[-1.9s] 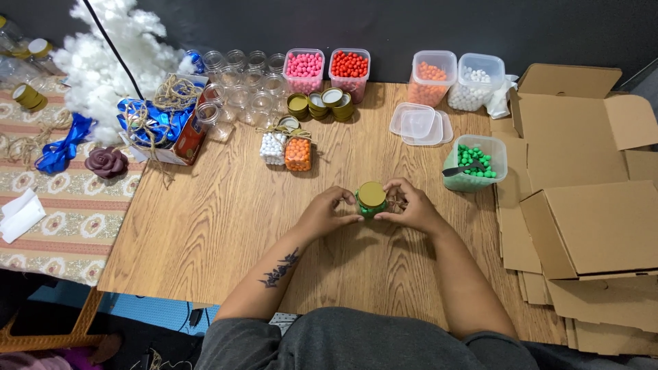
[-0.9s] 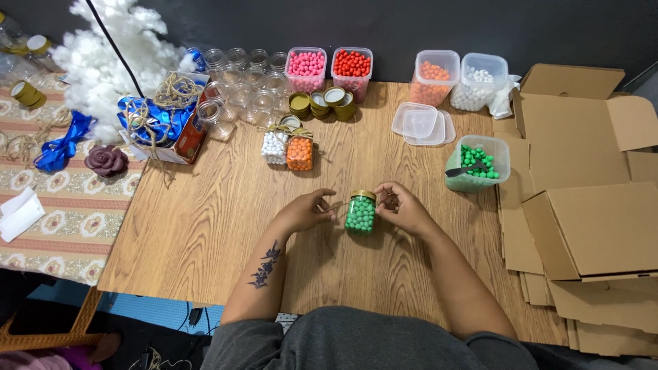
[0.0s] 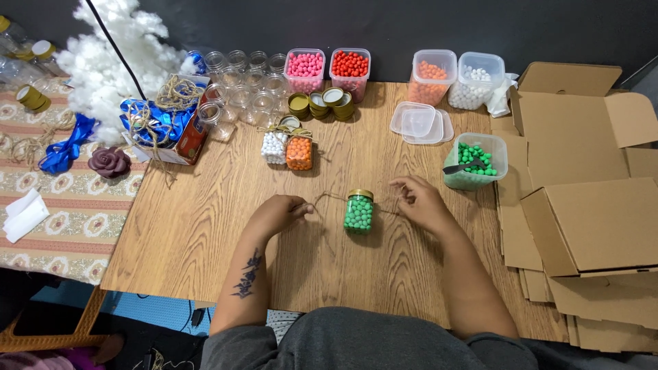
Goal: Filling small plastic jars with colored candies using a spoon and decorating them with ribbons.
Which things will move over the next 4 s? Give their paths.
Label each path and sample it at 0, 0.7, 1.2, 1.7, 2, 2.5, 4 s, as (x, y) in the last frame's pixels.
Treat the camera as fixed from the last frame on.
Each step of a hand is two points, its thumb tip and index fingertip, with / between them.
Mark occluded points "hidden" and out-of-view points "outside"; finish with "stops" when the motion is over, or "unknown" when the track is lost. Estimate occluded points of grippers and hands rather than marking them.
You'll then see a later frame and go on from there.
piece of jute twine: (359, 199) (368, 196) (365, 188) (365, 191) (364, 188) (357, 186) (360, 207)
left hand: (310, 211)/(310, 213) (363, 192)/(364, 181) (366, 180)/(374, 175) (352, 176)/(362, 157) (344, 187)/(364, 176) (326, 188)/(337, 170) (349, 209)/(348, 207)
right hand: (405, 202)/(393, 182) (384, 184)/(380, 174) (379, 157)/(378, 157) (365, 198)/(359, 180) (371, 187)/(363, 175) (389, 189)/(386, 176) (377, 203)/(375, 202)

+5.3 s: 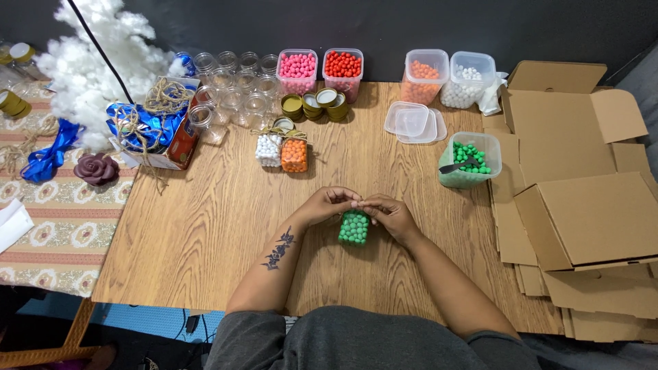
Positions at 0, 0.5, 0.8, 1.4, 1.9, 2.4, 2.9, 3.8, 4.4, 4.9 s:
left hand: (359, 205)/(361, 196) (360, 206)/(366, 197) (361, 208)/(366, 202) (361, 210)/(361, 207) (360, 204)/(358, 200) (358, 215)/(358, 207) (358, 211)/(357, 206) (360, 214)/(356, 212) stops
right hand: (365, 207)/(362, 202) (362, 206)/(357, 200) (365, 206)/(369, 194) (362, 207)/(365, 201) (360, 209)/(360, 207) (363, 209)/(360, 210) (365, 217)/(367, 203) (367, 208)/(365, 195) (366, 210)/(368, 216) (368, 207)/(369, 197)

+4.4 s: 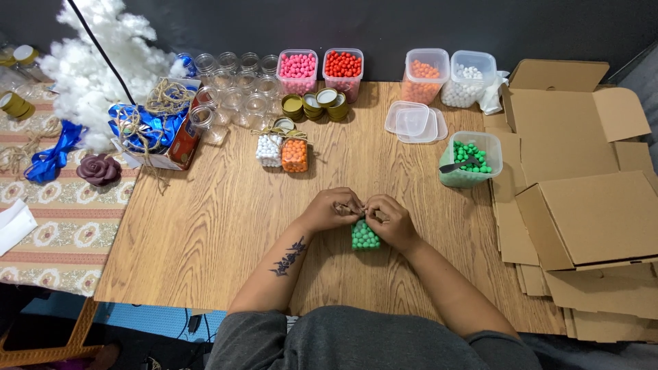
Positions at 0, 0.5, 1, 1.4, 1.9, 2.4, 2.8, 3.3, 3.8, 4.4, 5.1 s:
small gold-lidded jar of green candies: (365, 231) (361, 230) (359, 227) (354, 228) (356, 226) (356, 226) (357, 227) (353, 228) (349, 230) (350, 195) (316, 151)
piece of jute twine: (362, 213) (363, 208) (360, 208) (357, 210) (356, 208) (358, 208) (355, 209) (351, 208) (347, 210) (351, 178) (317, 135)
left hand: (360, 216)/(358, 212) (365, 213)/(359, 210) (353, 215)/(349, 214) (350, 211)/(344, 209) (349, 210)/(345, 202) (352, 208)/(347, 202) (350, 206)/(345, 201) (346, 204)/(342, 200) (339, 209)/(350, 204) (318, 177)/(319, 161) (261, 157)/(247, 155)
right hand: (366, 209)/(369, 215) (368, 206)/(369, 196) (377, 210)/(375, 207) (376, 217)/(372, 214) (369, 214)/(372, 207) (376, 209)/(375, 201) (368, 226)/(356, 225) (363, 230)/(343, 226) (350, 251)/(342, 229) (351, 213)/(345, 192) (333, 177)/(344, 147)

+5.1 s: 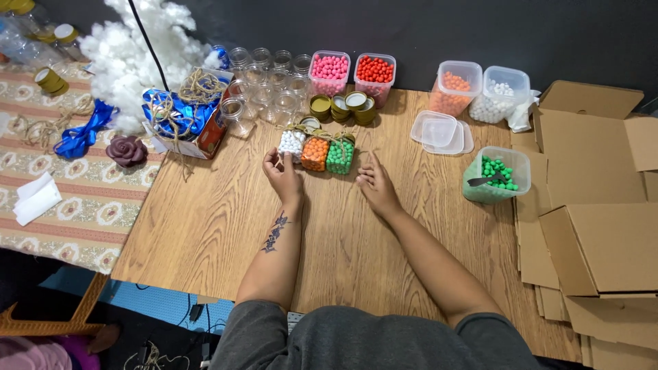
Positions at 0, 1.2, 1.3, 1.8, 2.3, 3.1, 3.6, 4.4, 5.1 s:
small clear open jar: (236, 116) (244, 151) (254, 170) (362, 205) (377, 204) stops
plastic tub of green candies: (496, 176) (496, 176) (496, 176) (496, 176) (503, 169) (468, 166) (422, 75) (416, 78) (416, 78)
metal spoon: (485, 180) (485, 180) (485, 180) (485, 180) (497, 182) (518, 185) (471, 91) (472, 138) (458, 120)
clear plastic tub lid: (444, 137) (444, 137) (444, 137) (444, 137) (444, 137) (444, 137) (444, 137) (444, 137) (459, 126)
left hand: (289, 153)/(275, 150) (253, 149)/(246, 154) (262, 168)/(253, 171) (377, 219)/(361, 192) (385, 224)/(374, 190) (379, 225)/(373, 189) stops
right hand: (359, 179)/(373, 150) (383, 194)/(379, 185) (383, 194)/(379, 185) (394, 189)/(394, 182) (478, 175)/(477, 171) (473, 184)/(468, 183) (433, 89)/(424, 88) (430, 142)/(435, 132) (425, 137)/(426, 129)

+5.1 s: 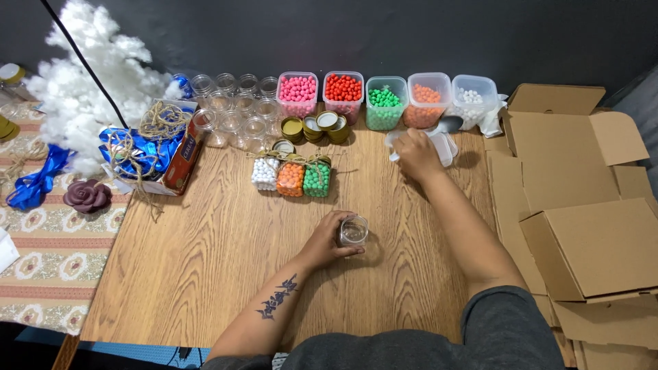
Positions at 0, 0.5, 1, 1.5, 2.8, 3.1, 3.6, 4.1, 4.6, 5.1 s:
metal spoon: (430, 138) (437, 73) (431, 87) (425, 84) (421, 96) (423, 96) (399, 98) (393, 76) (464, 182) (486, 228)
clear plastic tub lid: (408, 142) (387, 99) (388, 98) (383, 87) (385, 88) (385, 86) (386, 92) stops
clear plastic tub lid: (430, 151) (426, 168) stops
plastic tub of red candies: (342, 95) (342, 95) (342, 95) (342, 95) (342, 95) (342, 95) (342, 95) (340, 67) (391, 185) (407, 212)
right hand: (399, 155)/(399, 148) (408, 80)/(391, 62) (389, 96)/(391, 89) (369, 90)/(376, 84) (387, 107)/(378, 98) (393, 110)/(382, 97) (360, 111)/(357, 102) (360, 73)/(350, 76) (408, 197)/(410, 196) (439, 232)/(442, 219)

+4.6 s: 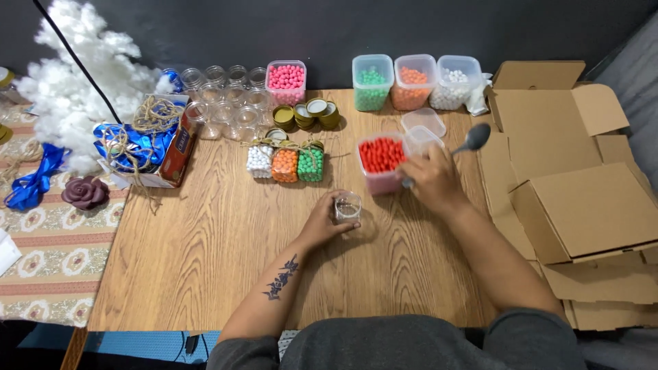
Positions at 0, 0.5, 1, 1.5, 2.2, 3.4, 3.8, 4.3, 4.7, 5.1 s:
small clear open jar: (347, 208) (356, 210) (363, 207) (365, 210) stops
metal spoon: (452, 153) (475, 195) (474, 169) (446, 164) (449, 163) (437, 167) (445, 166) (421, 175) (439, 172) (436, 169)
plastic tub of red candies: (382, 162) (400, 188) stops
left hand: (357, 229)/(346, 196) (367, 233)/(351, 201) (364, 232)/(354, 198) (367, 233)/(359, 198) (367, 233)/(359, 198) (369, 235)/(359, 199) stops
right hand: (399, 172)/(402, 171) (431, 203)/(433, 188) (445, 175)/(446, 145) (463, 147)/(463, 157) (498, 128)/(474, 143) (461, 144)/(454, 156) (492, 133)/(469, 146) (469, 141)/(447, 154) (463, 160)/(457, 163) (479, 134)/(458, 150)

